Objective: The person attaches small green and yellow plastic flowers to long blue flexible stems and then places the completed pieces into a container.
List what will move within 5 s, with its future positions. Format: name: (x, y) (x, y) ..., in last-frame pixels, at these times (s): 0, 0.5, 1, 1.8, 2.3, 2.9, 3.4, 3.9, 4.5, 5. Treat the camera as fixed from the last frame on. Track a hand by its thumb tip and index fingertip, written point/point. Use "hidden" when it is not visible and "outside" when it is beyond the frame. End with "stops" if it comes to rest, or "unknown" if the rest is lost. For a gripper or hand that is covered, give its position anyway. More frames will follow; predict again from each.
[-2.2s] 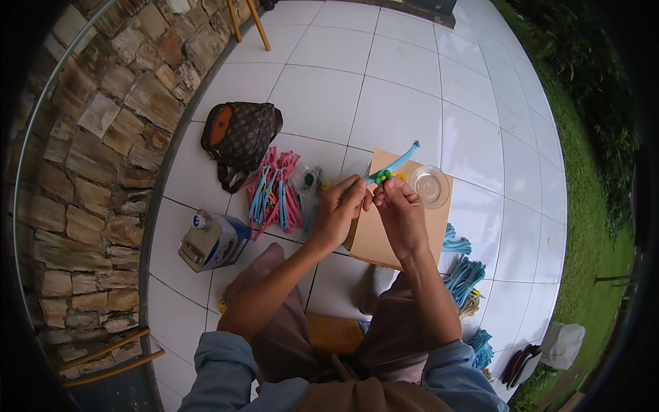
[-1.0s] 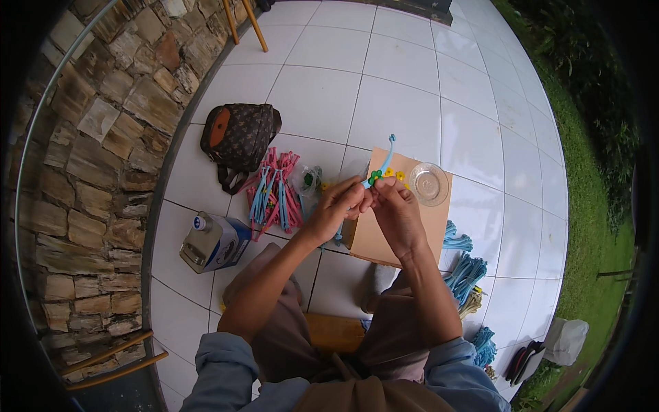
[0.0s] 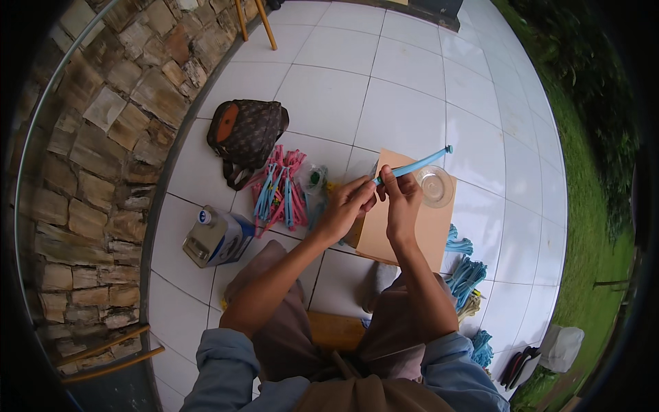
light blue V-shaped plastic stem: (402, 171) (368, 165) (269, 169) (266, 187) (276, 199) hidden hidden hidden hidden hidden
green plastic flower: (365, 172) (355, 171) hidden hidden (281, 208) hidden hidden hidden hidden hidden
light blue V-shaped plastic stem: hidden hidden hidden hidden hidden hidden (319, 232) (326, 211) (398, 191) (383, 193)
left hand: (372, 183)/(370, 201) (338, 183)/(341, 186) (273, 173)/(253, 154) (278, 186)/(275, 181) (288, 208)/(278, 204) (287, 212)/(281, 200) (310, 243)/(306, 234) (322, 229)/(318, 226) (384, 203)/(374, 199) (396, 196)/(378, 188)
right hand: (385, 167)/(384, 178) (363, 161)/(355, 174) (323, 167)/(325, 163) (302, 201)/(300, 200) (311, 208)/(319, 204) (295, 209)/(299, 206) (320, 246)/(321, 239) (324, 209)/(321, 207) (426, 165)/(425, 143) (450, 170)/(459, 161)

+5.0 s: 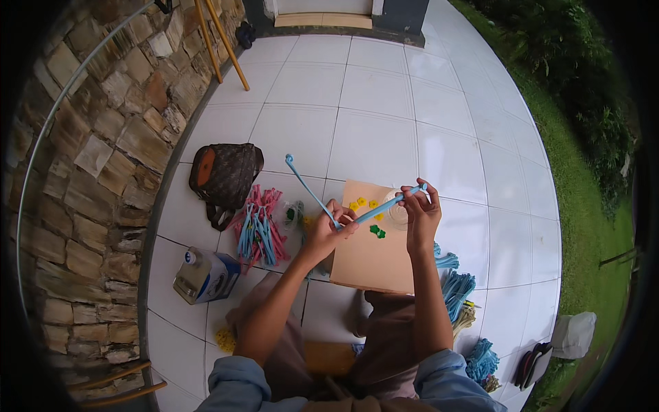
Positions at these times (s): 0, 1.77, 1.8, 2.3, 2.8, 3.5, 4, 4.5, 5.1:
light blue V-shaped plastic stem: (343, 224) (314, 192) (314, 192) (314, 200) (308, 201) (315, 199) (311, 200) (308, 204) (307, 206)
yellow plastic flower: (353, 206) (347, 208) (344, 204) (337, 208) (344, 198) (337, 190) (324, 194) stops
left hand: (355, 225)/(337, 220) (325, 205)/(314, 207) (326, 206)/(313, 208) (331, 204)/(313, 207) (320, 199)/(307, 205) (321, 200)/(319, 199) (319, 203)/(307, 206) stops
right hand: (408, 192)/(417, 181) (349, 210)/(354, 202) (347, 208)/(352, 200) (339, 214)/(348, 202) (340, 205)/(344, 199) (341, 193)/(343, 189) (330, 198)/(332, 195) stops

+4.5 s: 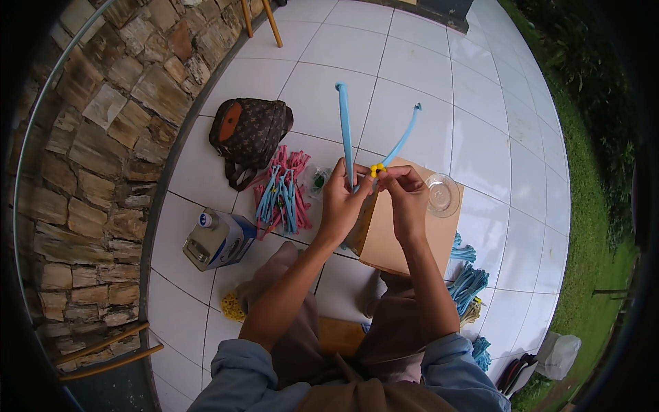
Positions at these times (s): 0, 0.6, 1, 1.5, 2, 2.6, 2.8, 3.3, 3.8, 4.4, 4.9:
light blue V-shaped plastic stem: (358, 177) (357, 179) (359, 180) (367, 179) (359, 183) (340, 181) (292, 171) (278, 201) hidden hidden hidden
yellow plastic flower: (377, 170) (373, 169) (377, 168) (390, 168) (381, 174) (354, 169) (308, 169) hidden hidden hidden hidden
light blue V-shaped plastic stem: hidden hidden hidden hidden hidden hidden hidden hidden (336, 229) (322, 217) (310, 197)
left hand: (371, 176)/(364, 175) (369, 176)/(361, 178) (372, 175)/(360, 180) (379, 179)/(367, 181) (374, 180)/(364, 186) (340, 198)/(339, 169) (282, 184)/(279, 172) (279, 181)/(277, 182) (319, 216)/(318, 204) (318, 216)/(327, 205) (302, 179)/(297, 175)
right hand: (383, 175)/(385, 172) (380, 176)/(383, 174) (382, 172)/(387, 168) (386, 169)/(420, 153) (394, 166)/(416, 157) (364, 162)/(387, 142) (330, 160)/(347, 143) (330, 211)/(329, 208) (342, 234)/(347, 229) (329, 218)/(335, 213) (354, 173)/(355, 171)

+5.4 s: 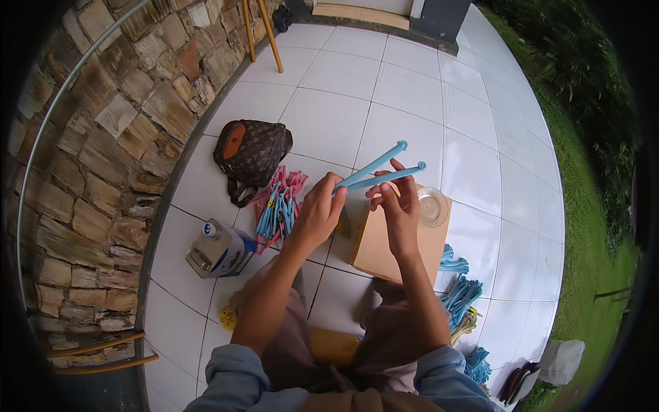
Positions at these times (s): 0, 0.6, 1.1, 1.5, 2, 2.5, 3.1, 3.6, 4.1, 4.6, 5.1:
light blue V-shaped plastic stem: (352, 182) (365, 201) (364, 203) (350, 194) (374, 193) (372, 191) (363, 193) (361, 188) (367, 190) (373, 192) (374, 194)
yellow plastic flower: (408, 210) (408, 210) (408, 210) (408, 210) (406, 213) (400, 197) (391, 201) (411, 190) (398, 186) (390, 184) (384, 182)
left hand: (343, 188)/(338, 185) (354, 184)/(359, 183) (381, 205)/(359, 198) (363, 191)/(344, 187) (387, 190)/(373, 187) (387, 190)/(370, 188) (383, 194)/(362, 188) (374, 182)/(361, 185) (376, 190)/(368, 191) (379, 196)/(372, 197) (378, 196)/(369, 199)
right hand: (384, 184)/(391, 164) (445, 192)/(434, 175) (462, 190)/(453, 172) (430, 192)/(428, 185) (404, 219)/(408, 209) (398, 201)/(405, 192) (389, 214)/(403, 192) (412, 194)/(421, 192) (407, 188)/(405, 189) (397, 186)/(392, 191) (393, 187)/(391, 188)

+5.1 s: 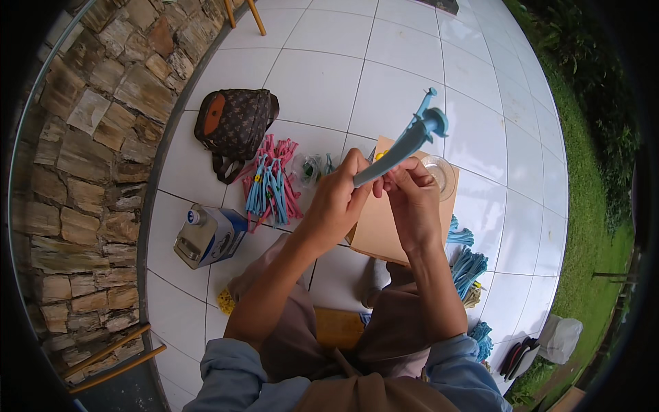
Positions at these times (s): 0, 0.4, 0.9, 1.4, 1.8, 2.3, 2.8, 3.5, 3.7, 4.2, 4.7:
light blue V-shaped plastic stem: (371, 172) (371, 177) (374, 169) (370, 159) (351, 159) (279, 166) (247, 187) hidden hidden hidden hidden
yellow plastic flower: (382, 158) (383, 159) (377, 157) (370, 156) (366, 155) (285, 158) hidden hidden hidden hidden hidden
light blue V-shaped plastic stem: hidden hidden hidden hidden hidden hidden (318, 182) (328, 172) (327, 176) (315, 170) (344, 179)
left hand: (376, 175)/(364, 179) (368, 176)/(362, 177) (370, 174)/(362, 172) (368, 171)/(361, 167) (354, 167)/(344, 166) (279, 181)/(269, 173) (250, 180)/(242, 172) (328, 194)/(328, 184) (329, 191)/(322, 180) (320, 190)/(313, 177) (339, 194)/(338, 171)
right hand: (394, 164)/(392, 164) (392, 163)/(393, 158) (375, 156)/(381, 167) (381, 150)/(383, 166) (359, 151)/(368, 160) (295, 145)/(290, 159) (259, 196)/(255, 177) (344, 188)/(350, 180) (333, 192)/(343, 186) (321, 184)/(321, 184) (349, 180)/(350, 176)

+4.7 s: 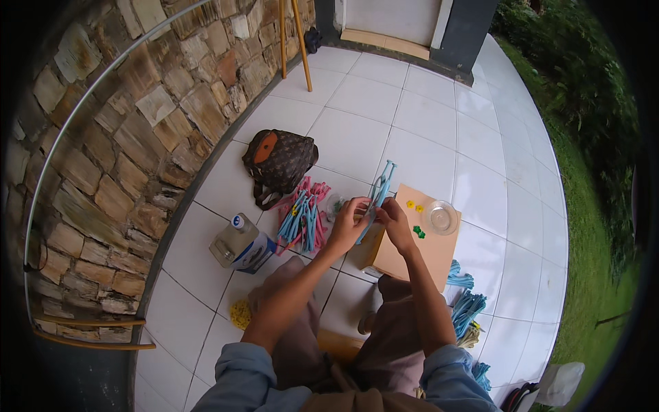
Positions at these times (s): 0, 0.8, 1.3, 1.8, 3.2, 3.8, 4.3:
light blue V-shaped plastic stem: (377, 198) (382, 193) (373, 192) (372, 199) (368, 202) (353, 189) (394, 200)
left hand: (367, 218)/(369, 200) (373, 205)/(364, 199) (361, 188)/(362, 202) (365, 207)/(359, 231) (360, 196)/(381, 208) (343, 185)/(353, 198) (355, 221)/(354, 237)
right hand: (376, 208)/(376, 207) (415, 200)/(422, 184) (410, 192)/(421, 175) (389, 179)/(384, 169) (436, 199)/(435, 187) (407, 229)/(402, 195) (426, 215)/(433, 198)

